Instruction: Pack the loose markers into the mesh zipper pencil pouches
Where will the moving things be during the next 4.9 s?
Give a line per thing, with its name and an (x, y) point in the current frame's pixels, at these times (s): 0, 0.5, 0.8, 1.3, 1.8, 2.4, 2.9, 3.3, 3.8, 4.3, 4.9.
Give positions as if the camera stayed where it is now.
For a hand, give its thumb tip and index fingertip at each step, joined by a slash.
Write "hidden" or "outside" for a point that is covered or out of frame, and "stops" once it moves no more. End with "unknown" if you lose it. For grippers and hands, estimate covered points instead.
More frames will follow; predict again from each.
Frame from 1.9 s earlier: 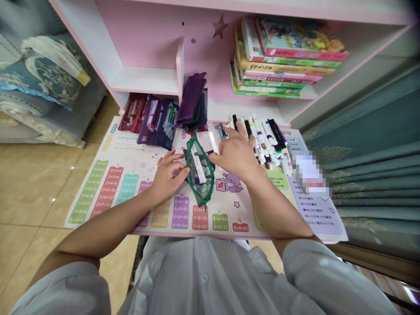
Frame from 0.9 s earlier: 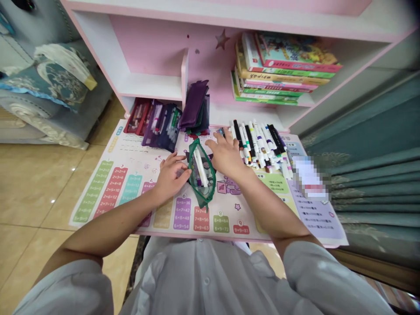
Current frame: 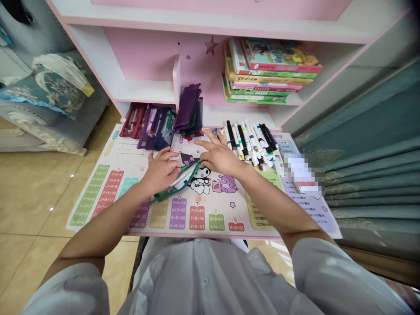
green mesh zipper pouch: (177, 182) (198, 173) (197, 171) (193, 169) stops
left hand: (178, 169)/(180, 173) (203, 177)/(199, 169) (199, 167)/(203, 170) (198, 167)/(201, 169) (224, 162)/(218, 171) (222, 165)/(221, 169) (217, 164)/(215, 170) (215, 164)/(215, 170) (213, 163)/(213, 169) (211, 163)/(211, 168) (209, 162)/(210, 167)
right hand: (204, 160)/(203, 164) (217, 168)/(218, 172) (219, 171)/(221, 170) (222, 171)/(224, 170) (223, 170)/(228, 174) (223, 170)/(228, 173) stops

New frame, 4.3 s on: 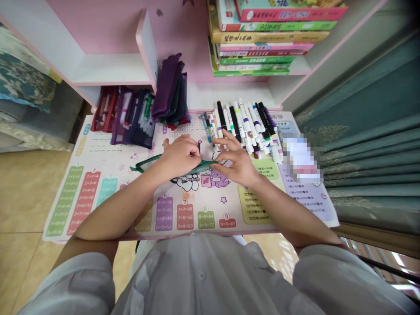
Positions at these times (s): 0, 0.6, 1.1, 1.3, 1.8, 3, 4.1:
left hand: (195, 158)/(195, 165) (192, 157)/(193, 164) (191, 157)/(190, 164) (189, 157)/(189, 164) (186, 157)/(186, 164) (177, 158)/(177, 165) (170, 158)/(169, 165)

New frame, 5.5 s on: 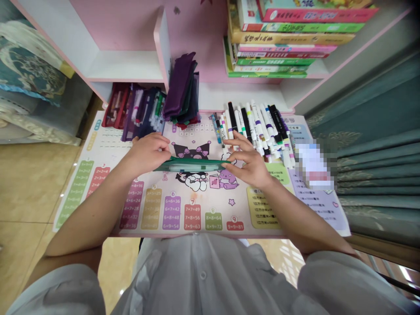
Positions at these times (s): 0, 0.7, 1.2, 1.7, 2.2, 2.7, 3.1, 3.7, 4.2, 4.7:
green mesh zipper pouch: (190, 165) (190, 165) (188, 165) (187, 166) (186, 165) (186, 165) (189, 165) (181, 164) (121, 135) (151, 116)
left hand: (167, 154)/(166, 161) (160, 154)/(160, 160) (155, 153)/(155, 159) (152, 153)/(150, 159) (149, 152)/(147, 157) (148, 152)/(145, 157) (165, 163)/(163, 156) (155, 167)/(151, 178) (117, 141)/(115, 153) (144, 112)/(144, 122)
right hand: (223, 164)/(228, 167) (223, 164)/(228, 167) (223, 164)/(229, 167) (223, 164)/(229, 167) (224, 163)/(230, 167) (224, 164)/(229, 167) (222, 163)/(224, 164) (225, 160)/(226, 156) (221, 161)/(221, 157) (220, 161)/(220, 159)

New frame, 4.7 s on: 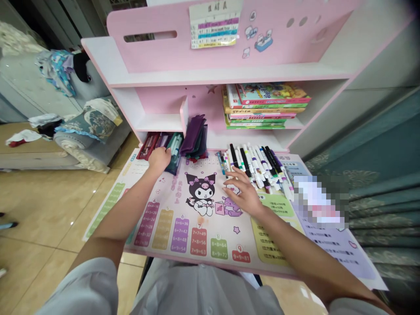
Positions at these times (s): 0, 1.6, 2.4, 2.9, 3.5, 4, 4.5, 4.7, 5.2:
purple mesh zipper pouch: (192, 134) hidden (199, 183) (201, 189) (195, 191) stops
right hand: (224, 188)/(224, 186) (224, 188)/(224, 187) (228, 184)/(238, 166) (227, 186)/(228, 184) stops

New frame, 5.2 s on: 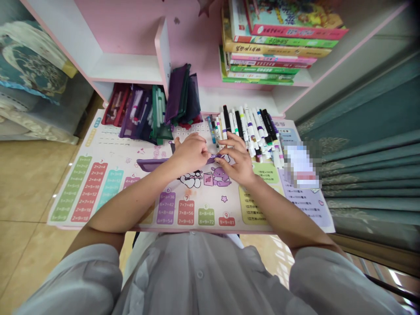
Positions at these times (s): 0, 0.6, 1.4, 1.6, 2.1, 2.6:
left hand: (207, 154)/(205, 161) (206, 154)/(203, 160) (202, 152)/(198, 160) (200, 152)/(197, 160) (198, 151)/(194, 158) (195, 151)/(191, 157)

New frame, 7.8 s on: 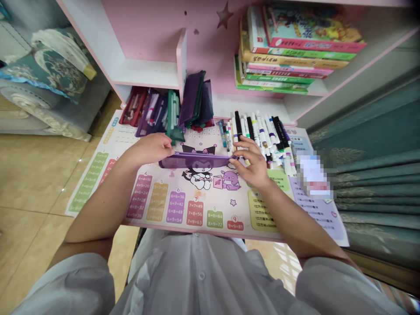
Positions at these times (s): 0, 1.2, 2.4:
left hand: (174, 151)/(166, 156) (163, 149)/(156, 154) (164, 147)/(157, 151)

